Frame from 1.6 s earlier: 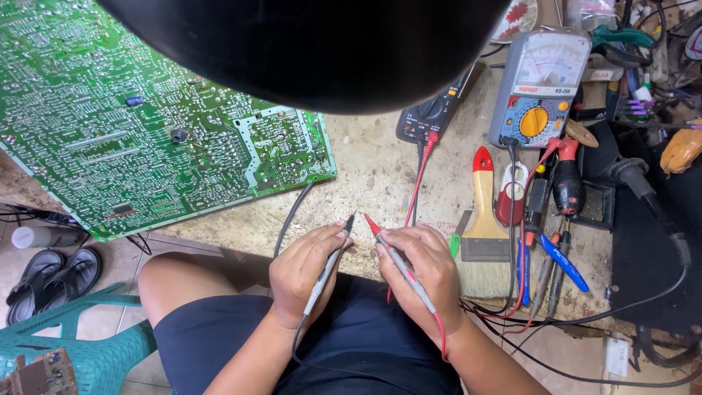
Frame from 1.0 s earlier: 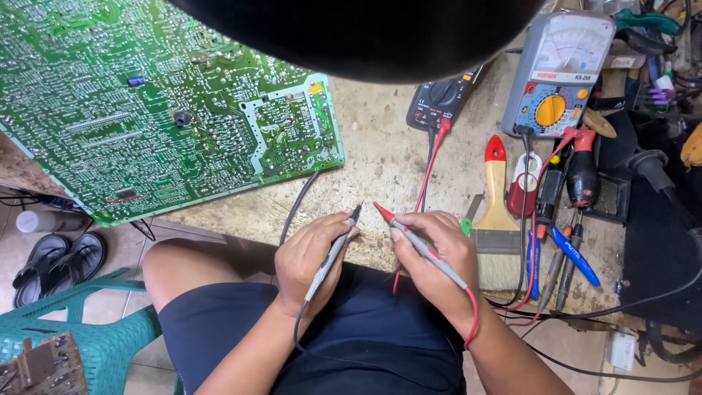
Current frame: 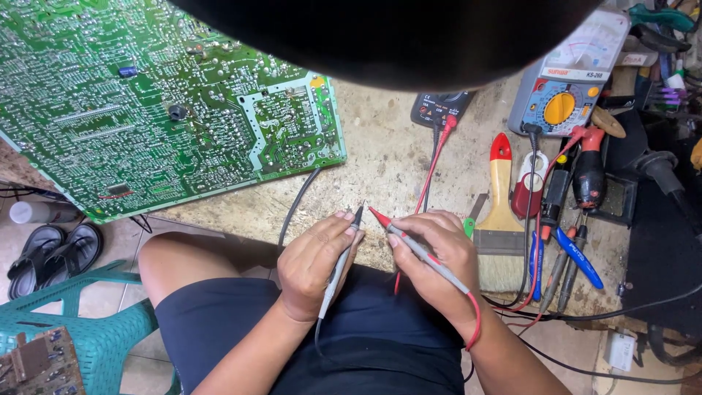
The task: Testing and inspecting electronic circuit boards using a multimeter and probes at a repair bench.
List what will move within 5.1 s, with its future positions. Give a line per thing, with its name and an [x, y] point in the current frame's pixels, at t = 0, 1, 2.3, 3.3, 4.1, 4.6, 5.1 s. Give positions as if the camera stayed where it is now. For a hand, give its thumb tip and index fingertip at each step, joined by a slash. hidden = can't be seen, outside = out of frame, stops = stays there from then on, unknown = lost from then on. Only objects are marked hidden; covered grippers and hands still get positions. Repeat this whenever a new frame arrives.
red-tipped grey multimeter probe: [419, 250] [420, 250] [419, 251] [418, 250] [419, 250] [419, 250] [441, 258]
right hand: [392, 236]/[394, 224] [392, 237]/[394, 226] [393, 239]/[395, 228] [392, 239]/[394, 229] [391, 239]/[394, 227] [392, 238]/[395, 228] [421, 241]/[425, 225]

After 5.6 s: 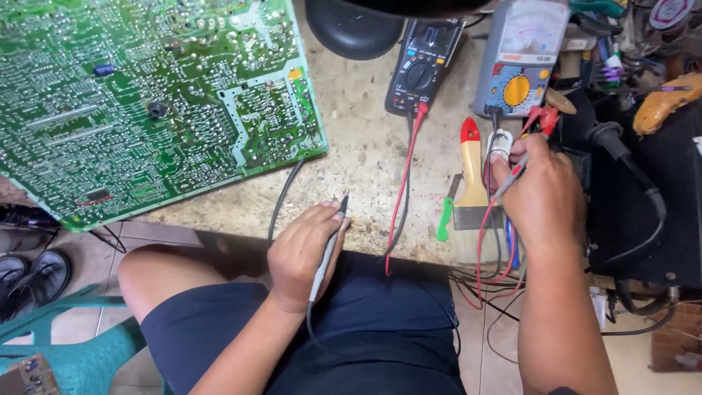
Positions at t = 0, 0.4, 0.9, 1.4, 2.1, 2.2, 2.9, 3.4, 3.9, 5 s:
black-tipped grey multimeter probe: [328, 250] [327, 253] [327, 254] [325, 257] [323, 258] [322, 258] [323, 258] [323, 258] [324, 258] [366, 253]
red-tipped grey multimeter probe: [522, 162] [538, 167] [433, 222] [421, 232] [420, 231] [420, 231] [421, 230] [422, 230] [422, 231] hidden
red and white folding magnifier: [499, 151] [505, 147] [393, 202] [378, 213] [378, 212] [378, 212] [380, 215] [382, 216] [383, 216] [455, 184]
left hand: [348, 222]/[341, 222] [348, 223]/[340, 227] [349, 222]/[340, 226] [348, 223]/[345, 222] [347, 221]/[345, 222] [346, 221]/[344, 222] [347, 222]/[344, 222] [347, 223]/[345, 222] [347, 223]/[345, 222] [183, 291]/[171, 273]
right hand: [498, 162]/[517, 155] [502, 165]/[527, 160] [396, 221]/[419, 213] [375, 226]/[397, 231] stops

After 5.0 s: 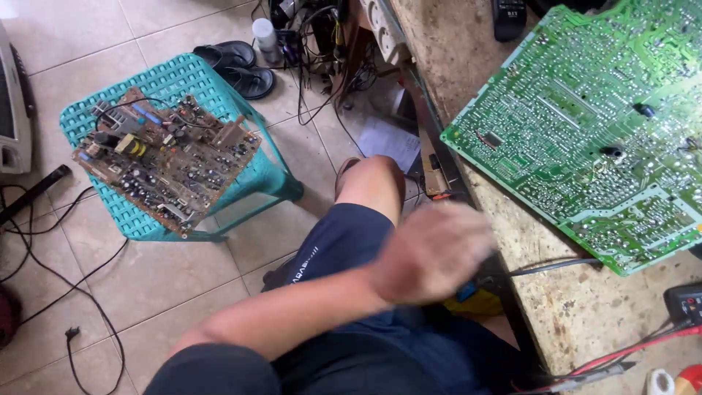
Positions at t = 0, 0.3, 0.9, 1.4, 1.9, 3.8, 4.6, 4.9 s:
black-tipped grey multimeter probe: [592, 376] [592, 376] [592, 376] [592, 376] [592, 376] [564, 391] outside outside
red-tipped grey multimeter probe: hidden hidden [430, 330] [413, 329] [494, 388] outside outside outside
broken circuit board, brown top and green underside: [167, 160] [167, 160] [234, 209] [224, 210] [275, 186] [447, 298] stops
left hand: [471, 253]/[482, 236] [101, 150]/[32, 169] [198, 231]/[130, 234] [234, 245]/[236, 234] [141, 201]/[171, 156] [361, 273]/[360, 261] [601, 324]/[590, 320] [585, 298]/[585, 292]

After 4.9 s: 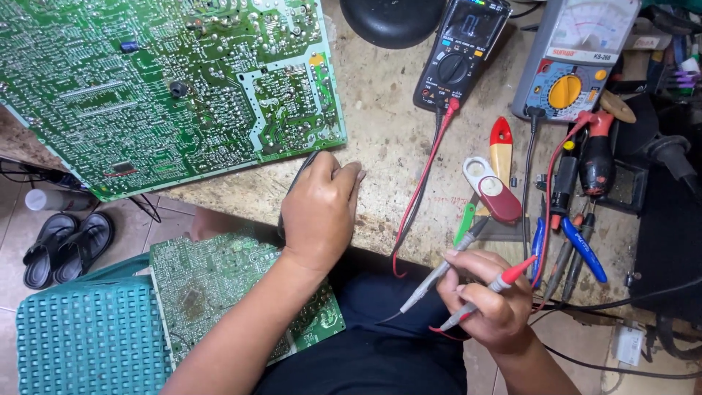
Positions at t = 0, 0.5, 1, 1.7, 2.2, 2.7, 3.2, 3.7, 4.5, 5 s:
black-tipped grey multimeter probe: [442, 269] [385, 289] [299, 282] [321, 272] [331, 262] stops
red-tipped grey multimeter probe: [487, 293] [426, 313] [401, 282] [391, 238] [420, 259] stops
left hand: [357, 173]/[354, 168] [356, 220]/[356, 202] [332, 238]/[330, 221] [346, 235]/[345, 224] [356, 229]/[357, 218] stops
right hand: [445, 273]/[464, 289] [392, 299]/[404, 313] [383, 280]/[369, 249] [362, 240]/[371, 232] [398, 245]/[393, 223] [392, 245]/[386, 227] stops

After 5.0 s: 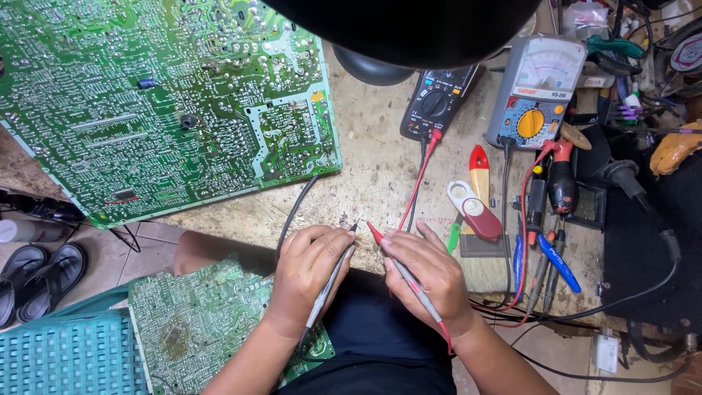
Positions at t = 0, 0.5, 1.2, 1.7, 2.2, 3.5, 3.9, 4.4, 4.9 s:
black-tipped grey multimeter probe: [330, 279] [330, 278] [327, 275] [324, 274] [325, 272] [325, 273] [305, 264] [241, 274] [274, 281]
red-tipped grey multimeter probe: [407, 276] [406, 274] [405, 272] [407, 273] [406, 272] [407, 272] [471, 253] [633, 235] [455, 296]
left hand: [350, 248]/[351, 236] [349, 250]/[353, 235] [348, 250]/[353, 234] [347, 247]/[352, 231] [347, 246]/[351, 234] [347, 247]/[351, 234] [335, 244]/[338, 229] [281, 254]/[285, 244] [320, 263]/[317, 251]
right hand: [385, 263]/[382, 245] [385, 263]/[381, 247] [385, 261]/[381, 246] [385, 261]/[381, 246] [385, 262]/[382, 245] [386, 263]/[383, 244] [454, 243]/[447, 227] [645, 270]/[622, 238] [413, 275]/[411, 263]

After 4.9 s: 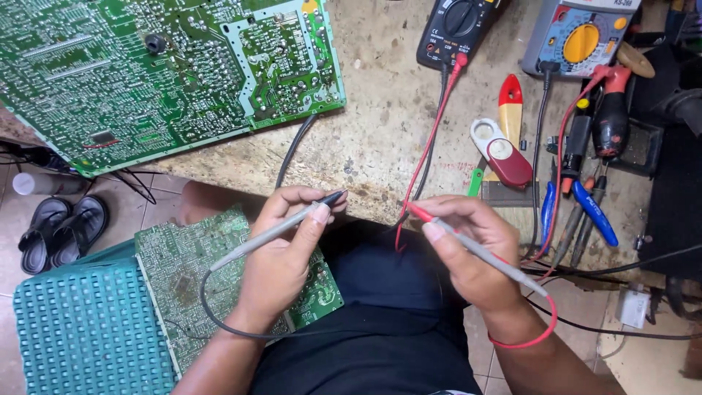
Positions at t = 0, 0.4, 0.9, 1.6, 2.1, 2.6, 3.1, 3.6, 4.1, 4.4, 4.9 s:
black-tipped grey multimeter probe: [276, 230] [294, 217] [294, 219] [293, 223] [293, 222] [294, 223] [295, 224] [297, 222] [305, 232] [311, 233] [317, 233]
red-tipped grey multimeter probe: [477, 248] [434, 237] [424, 240] [421, 247] [419, 247] [420, 248] [414, 193] [395, 188] [449, 194] [505, 186] [423, 210]
red and white folding magnifier: [501, 153] [501, 153] [501, 153] [501, 153] [501, 153] [501, 153] [501, 153] [501, 153] [501, 153] [500, 151] [399, 178]
left hand: [325, 212]/[322, 199] [337, 195]/[338, 189] [338, 199]/[337, 193] [335, 209]/[332, 206] [336, 210]/[332, 206] [338, 210]/[335, 205] [336, 197]/[325, 184] [339, 195]/[327, 183] [342, 199]/[330, 181] [341, 197]/[330, 183] [343, 200]/[331, 189]
right hand: [430, 226]/[428, 212] [397, 213]/[402, 206] [385, 219]/[392, 209] [383, 224]/[384, 213] [383, 225]/[384, 214] [384, 225]/[385, 215] [374, 176]/[382, 160] [376, 170]/[368, 161] [415, 165]/[431, 152] [480, 161]/[520, 144] [389, 197]/[419, 180]

